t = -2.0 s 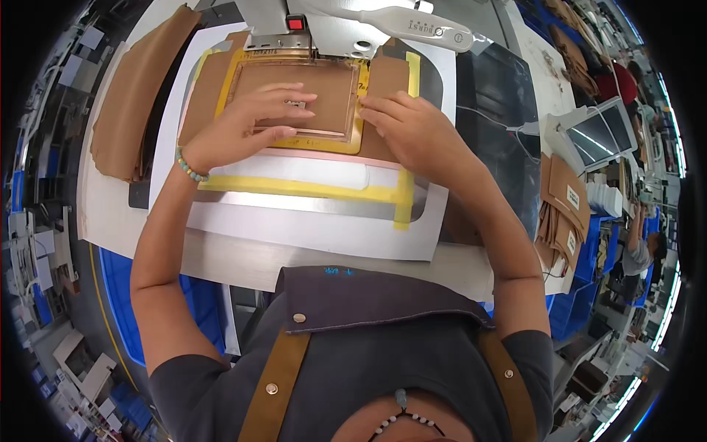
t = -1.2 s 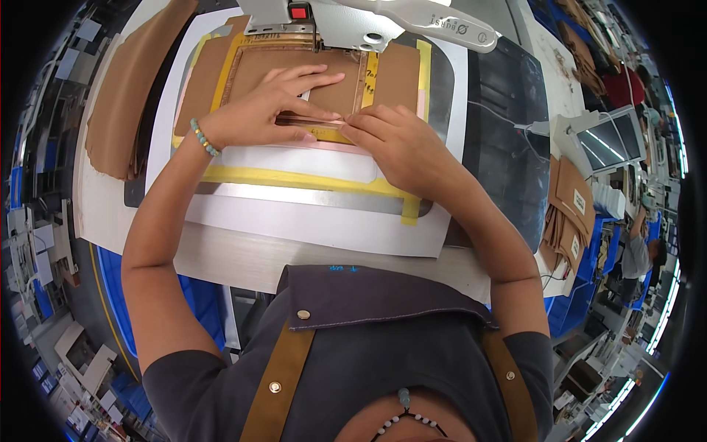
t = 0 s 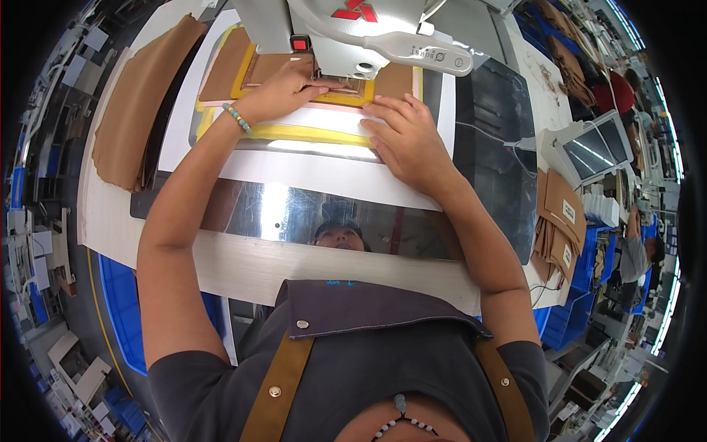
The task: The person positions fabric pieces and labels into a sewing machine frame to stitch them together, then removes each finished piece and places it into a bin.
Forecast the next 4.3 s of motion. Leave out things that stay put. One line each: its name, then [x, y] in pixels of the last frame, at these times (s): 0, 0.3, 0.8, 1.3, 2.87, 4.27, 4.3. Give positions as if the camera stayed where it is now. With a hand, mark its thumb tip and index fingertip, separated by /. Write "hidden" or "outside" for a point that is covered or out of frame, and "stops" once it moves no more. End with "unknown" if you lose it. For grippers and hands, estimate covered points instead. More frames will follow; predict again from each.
brown fabric panel with labeled pocket: [309, 69] [309, 71] [305, 73] [344, 78] [146, 293] hidden hidden
thin metal hand tool: hidden hidden [460, 124] hidden [429, 111] hidden hidden
left hand: [328, 91]/[341, 83] [284, 70]/[291, 66] [227, 72]/[227, 52] [258, 74]/[263, 68] [151, 334]/[139, 322] [337, 145]/[338, 104] [339, 145]/[338, 103]
right hand: [374, 143]/[365, 125] [413, 139]/[408, 124] [475, 150]/[470, 133] [350, 132]/[349, 126] [439, 107]/[436, 110] [397, 94]/[391, 92] [393, 93]/[387, 91]

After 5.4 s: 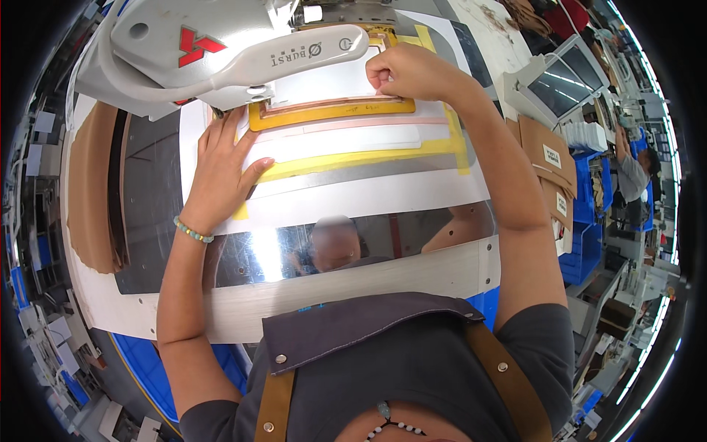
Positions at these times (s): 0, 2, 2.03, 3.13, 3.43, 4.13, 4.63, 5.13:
large brown fabric panel: [91, 188] [84, 198] [84, 198] [149, 166] [157, 164] [316, 86] [338, 81] [331, 77]
left hand: [270, 159]/[255, 125] [108, 163]/[100, 149] [108, 162]/[100, 148] [171, 203]/[172, 185] [144, 248]/[140, 235] [211, 153]/[222, 131] [222, 166]/[230, 132] [220, 166]/[217, 133]
right hand: [386, 89]/[388, 88] [428, 84]/[417, 84] [428, 84]/[417, 84] [250, 149]/[234, 143] [252, 146]/[247, 145] [438, 121]/[433, 118] [428, 141]/[433, 111] [428, 142]/[431, 109]

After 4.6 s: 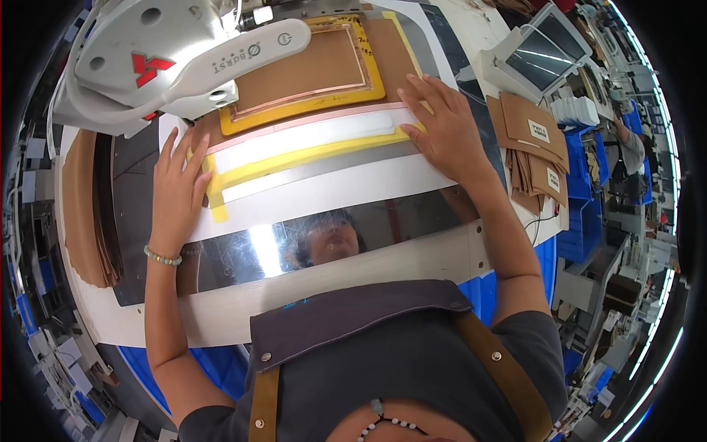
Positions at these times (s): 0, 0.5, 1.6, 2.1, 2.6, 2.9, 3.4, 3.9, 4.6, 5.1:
brown pocket piece with white label: [532, 127] [532, 127] [532, 127] [532, 127] [523, 124] [509, 85] [293, 77] [280, 82] [305, 73] [304, 72]
left hand: [202, 172]/[206, 138] [200, 172]/[194, 140] [206, 175]/[203, 143] [197, 175]/[197, 143] [196, 173]/[196, 140] [198, 176]/[195, 144] [194, 164]/[193, 132] [221, 107]/[233, 84] [220, 105]/[221, 91] [221, 106]/[220, 88]
right hand: [404, 126]/[407, 94] [404, 127]/[405, 94] [409, 126]/[408, 96] [430, 113]/[435, 88] [531, 125]/[536, 128] [519, 86]/[523, 93] [304, 62]/[301, 63] [288, 69]/[286, 70] [273, 104]/[250, 108] [276, 101]/[249, 109]

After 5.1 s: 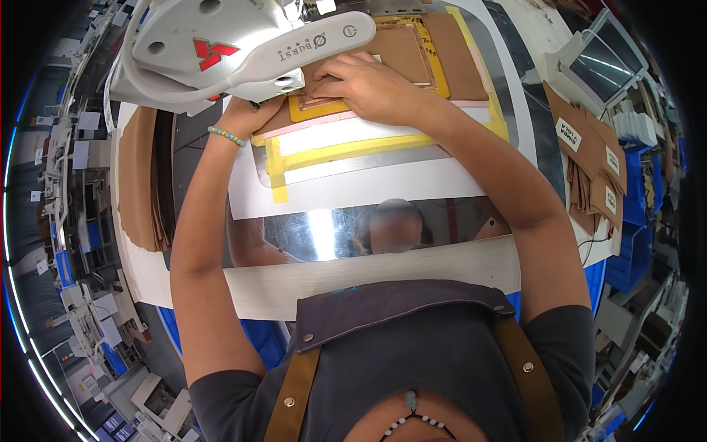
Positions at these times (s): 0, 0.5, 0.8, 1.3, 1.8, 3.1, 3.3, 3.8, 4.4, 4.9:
large brown fabric panel: [365, 69] [361, 63] [364, 63] [365, 81] [366, 109] [368, 126] [362, 126] [340, 129] [303, 135] [272, 142]
brown pocket piece with white label: [370, 64] [367, 57] [371, 57] [366, 77] [367, 107] [372, 120] [369, 120] [349, 122] [309, 126] [278, 134]
left hand: [286, 91]/[285, 74] [279, 97]/[278, 78] [278, 98]/[278, 78] [279, 93]/[277, 74] [252, 112]/[257, 102] [322, 138]/[337, 111] [323, 137]/[339, 112] [328, 137]/[330, 112] [344, 139]/[347, 113] [317, 135]/[323, 110]
right hand: [342, 90]/[314, 96] [337, 87]/[313, 91] [339, 88]/[314, 93] [337, 75]/[314, 75] [342, 100]/[318, 101] [437, 113]/[415, 93] [434, 110]/[415, 93] [415, 109]/[396, 95] [376, 115]/[357, 100] [357, 123]/[338, 111]

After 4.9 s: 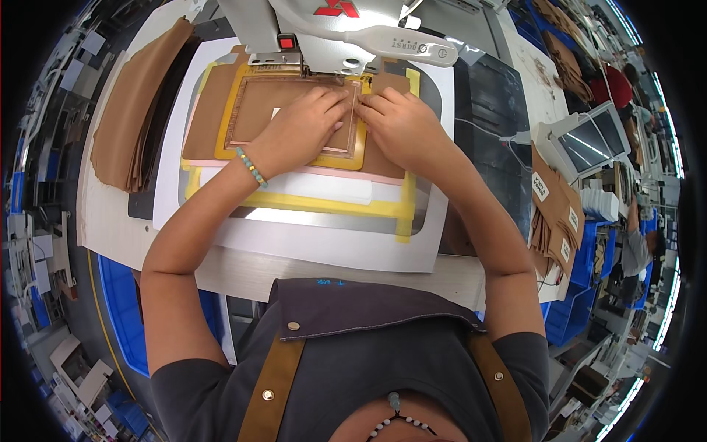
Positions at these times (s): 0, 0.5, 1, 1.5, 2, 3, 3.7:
large brown fabric panel: [294, 115] [290, 115] [293, 114] [292, 108] [293, 99] [302, 70] [291, 77]
brown pocket piece with white label: [292, 113] [291, 113] [288, 113] [285, 110] [284, 102] [296, 77] [284, 78]
left hand: [335, 125]/[350, 105] [289, 144]/[306, 126] [296, 164]/[321, 141] [292, 165]/[321, 141] [297, 158]/[322, 137] [309, 101]/[323, 88] [212, 76]/[209, 57]
right hand: [375, 127]/[363, 111] [351, 167]/[334, 143] [346, 173]/[330, 147] [344, 174]/[329, 147] [343, 166]/[331, 139] [367, 134]/[363, 109] [436, 150]/[430, 129]

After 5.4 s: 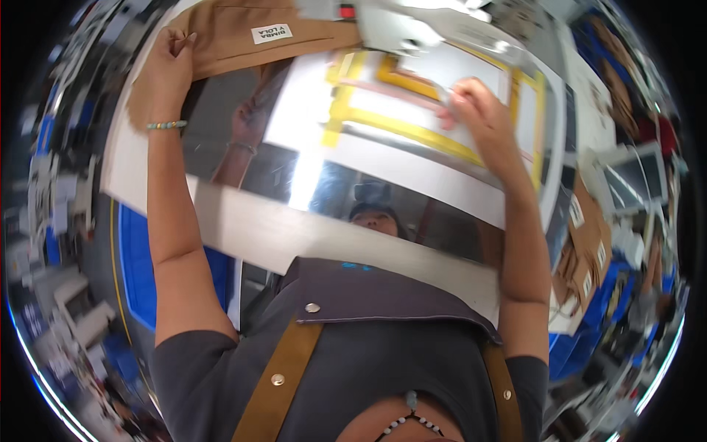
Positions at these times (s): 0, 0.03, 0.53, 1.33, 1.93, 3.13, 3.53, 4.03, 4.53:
large brown fabric panel: [265, 33] [248, 45] [170, 248] hidden hidden hidden hidden [159, 256] hidden
brown pocket piece with white label: [270, 31] [243, 44] [174, 254] hidden hidden hidden hidden [164, 258] hidden
thin metal hand tool: [444, 91] [441, 89] [428, 109] hidden hidden hidden hidden hidden hidden
left hand: [188, 43]/[182, 41] [161, 62]/[157, 54] [159, 290]/[150, 281] [156, 156]/[156, 141] [367, 115]/[369, 80] [365, 112]/[365, 78] [362, 109]/[368, 78] [373, 114]/[372, 83] [211, 41]/[210, 28]
right hand: [444, 100]/[444, 106] [445, 100]/[444, 106] [441, 116]/[436, 106] [468, 66]/[468, 62] [431, 79]/[420, 79] [492, 111]/[489, 116] [484, 70]/[475, 77] [423, 72]/[423, 75] [522, 115]/[512, 102]

